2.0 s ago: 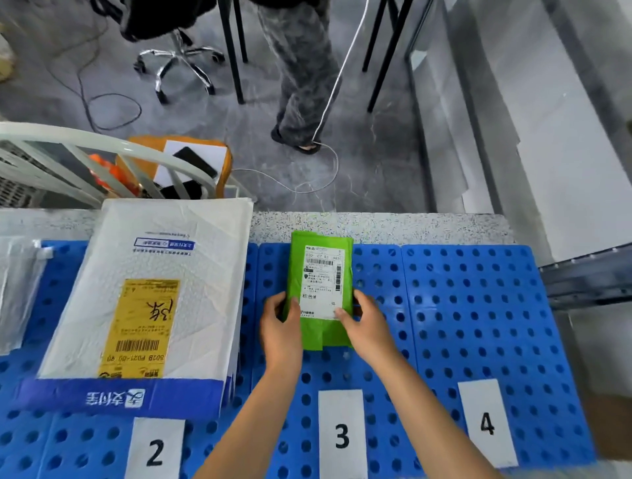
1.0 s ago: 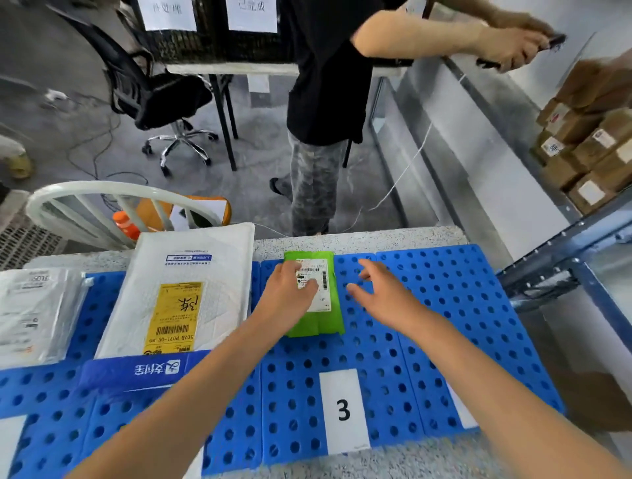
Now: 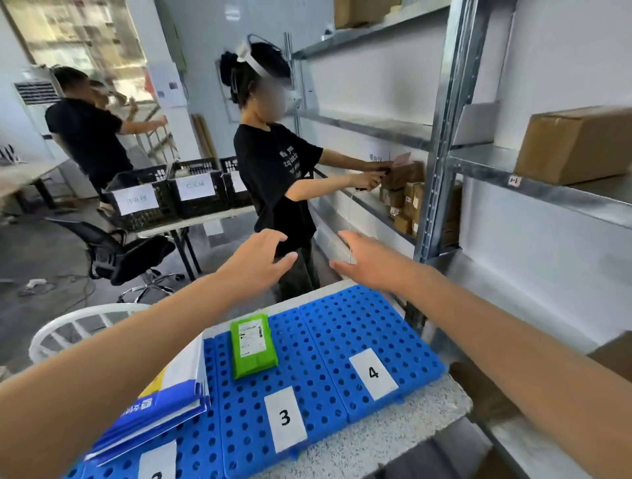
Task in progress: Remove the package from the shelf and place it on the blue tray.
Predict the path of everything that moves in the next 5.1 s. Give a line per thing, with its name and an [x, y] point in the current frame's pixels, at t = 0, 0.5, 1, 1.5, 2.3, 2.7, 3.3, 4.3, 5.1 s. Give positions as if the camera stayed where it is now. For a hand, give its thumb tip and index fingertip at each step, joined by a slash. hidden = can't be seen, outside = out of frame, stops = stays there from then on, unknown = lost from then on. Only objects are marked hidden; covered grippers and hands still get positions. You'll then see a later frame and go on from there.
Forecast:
left hand: [296, 251]/[286, 234] [323, 274]/[321, 247] [393, 401]/[399, 355] unknown
right hand: [330, 259]/[340, 232] [365, 275]/[379, 250] [438, 456]/[480, 408] unknown

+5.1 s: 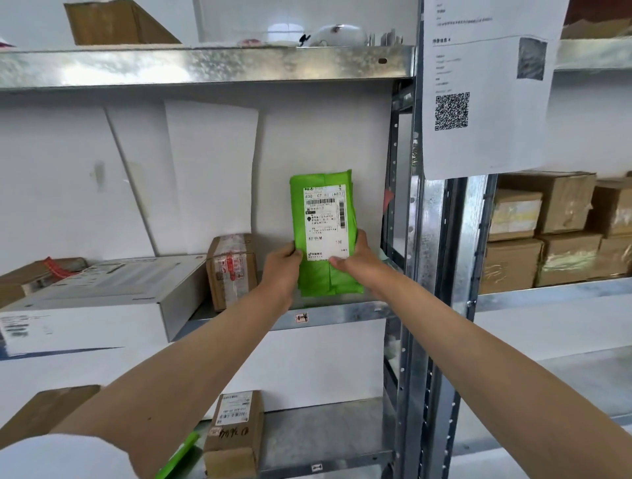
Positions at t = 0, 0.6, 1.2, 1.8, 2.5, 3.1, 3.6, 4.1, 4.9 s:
green mailer bundle with white label: [325, 233] [330, 249] [283, 339] outside hidden hidden hidden hidden hidden
left hand: [300, 254]/[308, 244] [309, 264]/[305, 253] [252, 364]/[246, 350] outside unknown
right hand: [331, 261]/[349, 234] [345, 256]/[345, 247] [304, 344]/[299, 334] outside unknown

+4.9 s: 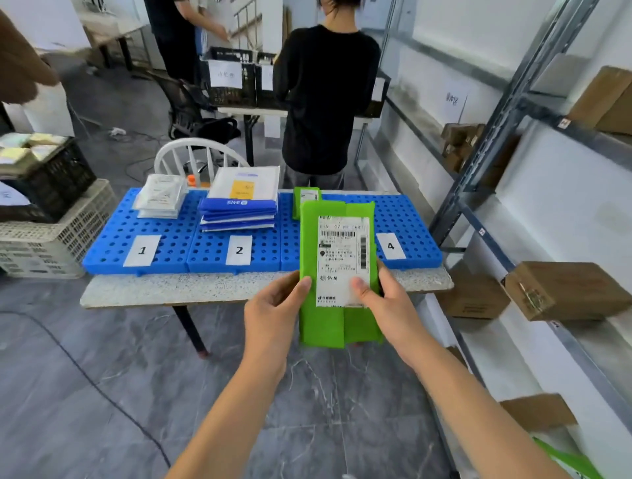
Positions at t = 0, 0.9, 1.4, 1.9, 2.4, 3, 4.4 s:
green mailer bundle with white label: [340, 274] [419, 196] [387, 177] [328, 156] [321, 161] [336, 166] [332, 212]
left hand: [310, 279]/[307, 270] [407, 195]/[394, 192] [372, 176]/[363, 175] [310, 152]/[306, 153] [303, 155]/[300, 156] [323, 156]/[321, 157] [326, 198]/[320, 198]
right hand: [351, 275]/[357, 251] [436, 195]/[432, 184] [399, 174]/[396, 164] [336, 150]/[336, 143] [325, 151]/[328, 151] [348, 154]/[345, 159] [341, 201]/[346, 204]

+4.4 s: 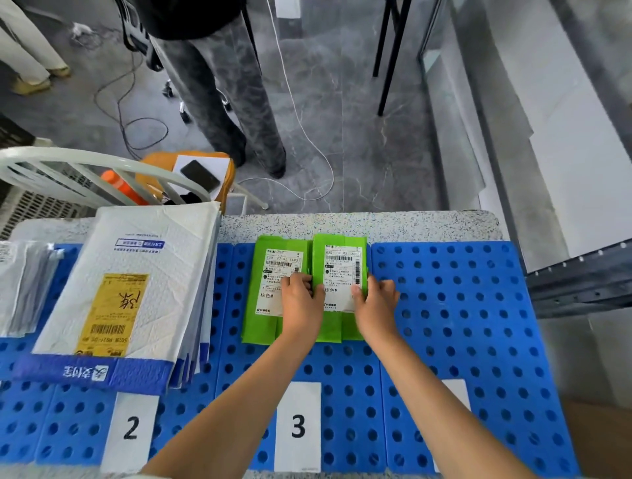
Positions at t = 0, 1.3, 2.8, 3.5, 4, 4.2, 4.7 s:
green mailer bundle with white label: [340, 286] [356, 289] stops
left hand: [319, 284]/[309, 277] outside/[180, 476] unknown
right hand: [355, 284]/[367, 277] outside unknown

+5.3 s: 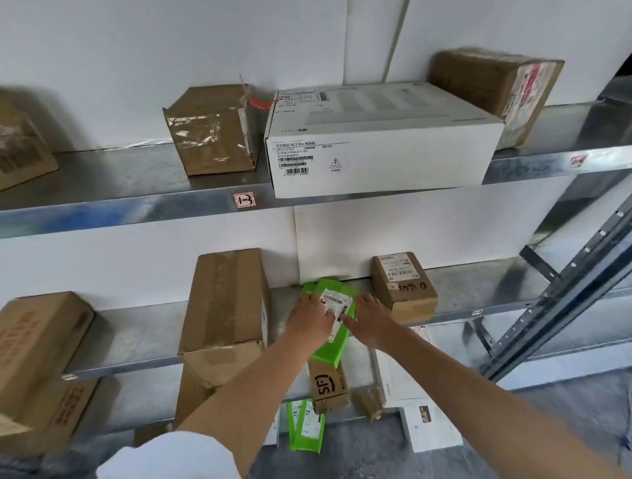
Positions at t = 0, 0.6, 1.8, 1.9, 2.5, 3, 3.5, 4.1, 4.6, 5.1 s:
green mailer bundle with white label: [331, 318] [324, 318] [341, 325] [348, 334] outside outside hidden hidden hidden hidden
left hand: [329, 308]/[316, 299] [304, 316]/[298, 327] [314, 323]/[310, 328] [317, 332]/[315, 332] outside unknown
right hand: [342, 314]/[355, 301] [340, 315]/[343, 310] [356, 325]/[353, 314] [363, 335]/[362, 319] outside/[320, 450] outside unknown

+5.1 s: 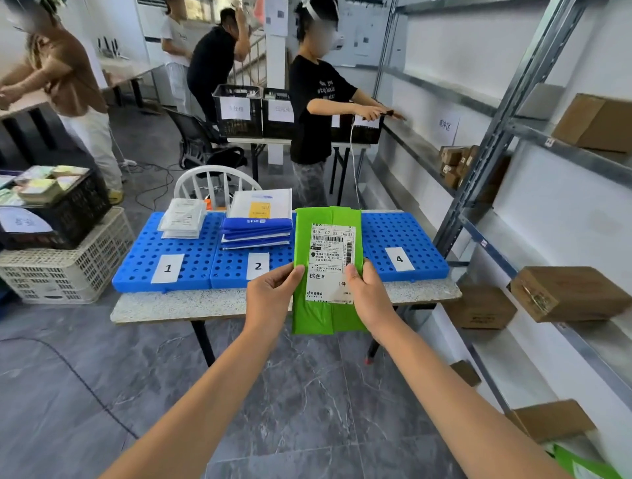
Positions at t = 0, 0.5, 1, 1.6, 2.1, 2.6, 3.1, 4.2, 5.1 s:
green mailer bundle with white label: [329, 270] [354, 234] [385, 217] [375, 205] [352, 185] [335, 183] [343, 170] [343, 187] [323, 205]
left hand: [302, 268]/[301, 264] [334, 230]/[329, 230] [369, 214]/[363, 215] [362, 201]/[353, 206] [337, 181]/[331, 185] [320, 179]/[318, 182] [331, 167]/[330, 167] [334, 181]/[330, 185] [313, 202]/[317, 202]
right hand: [348, 262]/[344, 257] [371, 225]/[365, 223] [401, 209]/[392, 207] [389, 195]/[385, 196] [364, 177]/[359, 179] [345, 176]/[344, 178] [354, 167]/[349, 168] [352, 183]/[353, 185] [327, 200]/[334, 206]

